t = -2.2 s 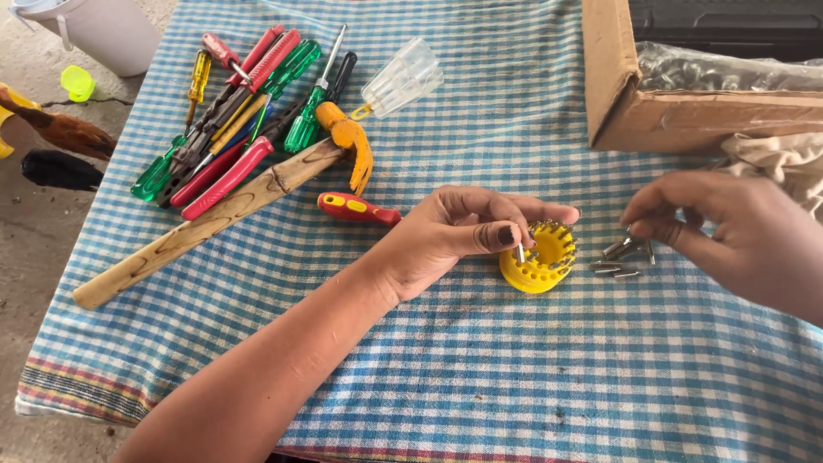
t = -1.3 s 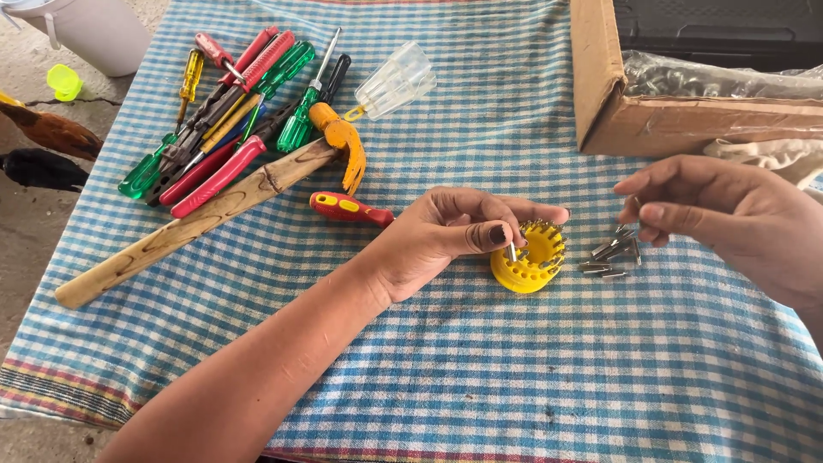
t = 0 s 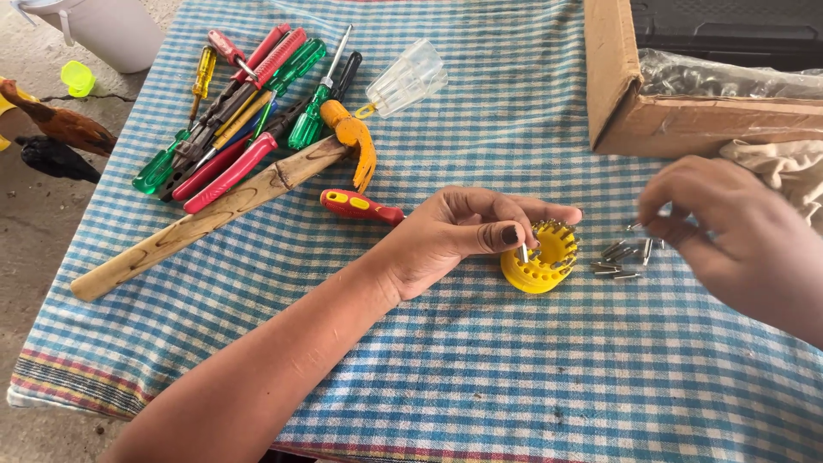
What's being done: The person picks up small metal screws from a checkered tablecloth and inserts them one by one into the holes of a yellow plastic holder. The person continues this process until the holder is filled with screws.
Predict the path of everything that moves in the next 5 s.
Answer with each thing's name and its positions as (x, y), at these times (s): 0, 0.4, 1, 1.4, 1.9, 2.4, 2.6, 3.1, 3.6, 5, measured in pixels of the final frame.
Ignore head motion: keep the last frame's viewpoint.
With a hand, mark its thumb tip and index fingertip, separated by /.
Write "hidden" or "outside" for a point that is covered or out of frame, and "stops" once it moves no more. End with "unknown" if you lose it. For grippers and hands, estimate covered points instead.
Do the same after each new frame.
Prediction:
small silver metal bit: (523, 252) (538, 262) (548, 271) (532, 265) (529, 262) (523, 286) (525, 307) (523, 334) (526, 332) hidden
small silver metal bit: (633, 228) (573, 271) (559, 275) (544, 261) hidden hidden hidden hidden hidden hidden
left hand: (518, 233)/(527, 237) (529, 245)/(537, 248) (534, 255)/(548, 255) (523, 248)/(534, 252) (524, 246)/(530, 248) (522, 266)/(526, 269) (530, 296)/(538, 288) (531, 334)/(536, 322) (532, 332)/(536, 322) (536, 324)/(542, 308)
right hand: (659, 221)/(650, 217) (603, 291)/(613, 272) (581, 289)/(579, 273) (576, 293)/(564, 279) (578, 296)/(560, 277) (609, 281)/(603, 222) (594, 280)/(590, 239) (594, 267)/(581, 241) (595, 262)/(587, 239) (618, 250)/(605, 234)

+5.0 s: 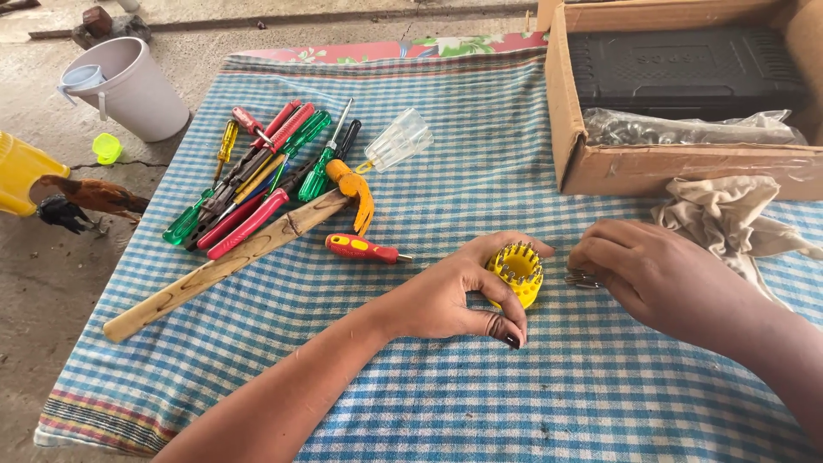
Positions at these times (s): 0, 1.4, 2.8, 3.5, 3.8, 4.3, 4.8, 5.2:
small silver metal bit: hidden (508, 347) hidden hidden hidden hidden (441, 237) hidden
left hand: (517, 348)/(522, 334) (512, 346)/(520, 332) (511, 340)/(519, 332) (518, 306)/(513, 296) (540, 343)/(526, 324) (537, 330)/(529, 320) (444, 211)/(466, 210) (476, 263)/(497, 228)
right hand: (590, 280)/(577, 265) (590, 268)/(576, 252) (599, 246)/(580, 238) (607, 261)/(610, 277) (554, 355)/(563, 307) (557, 341)/(571, 299) (615, 253)/(598, 251) (600, 278)/(583, 263)

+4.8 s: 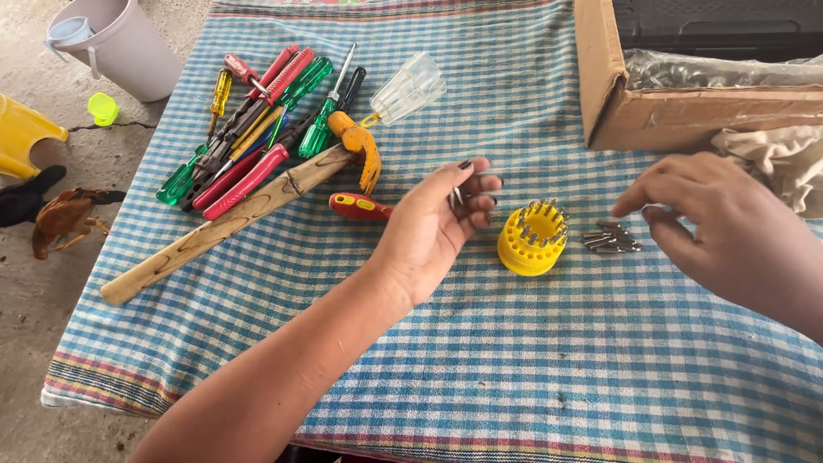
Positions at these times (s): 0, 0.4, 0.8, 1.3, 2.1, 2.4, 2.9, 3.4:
left hand: (461, 169)/(485, 167) (496, 224)/(519, 187) (521, 275)/(538, 204) (546, 260)/(557, 186) (598, 257)/(611, 237) (632, 253)/(633, 246) (665, 247)/(656, 233) (634, 243)/(679, 270)
right hand: (649, 213)/(629, 212) (630, 241)/(611, 225) (623, 247)/(615, 240) (673, 212)/(665, 215) (671, 211)/(652, 207) (682, 207)/(669, 200) (681, 214)/(681, 209) (658, 224)/(642, 203)

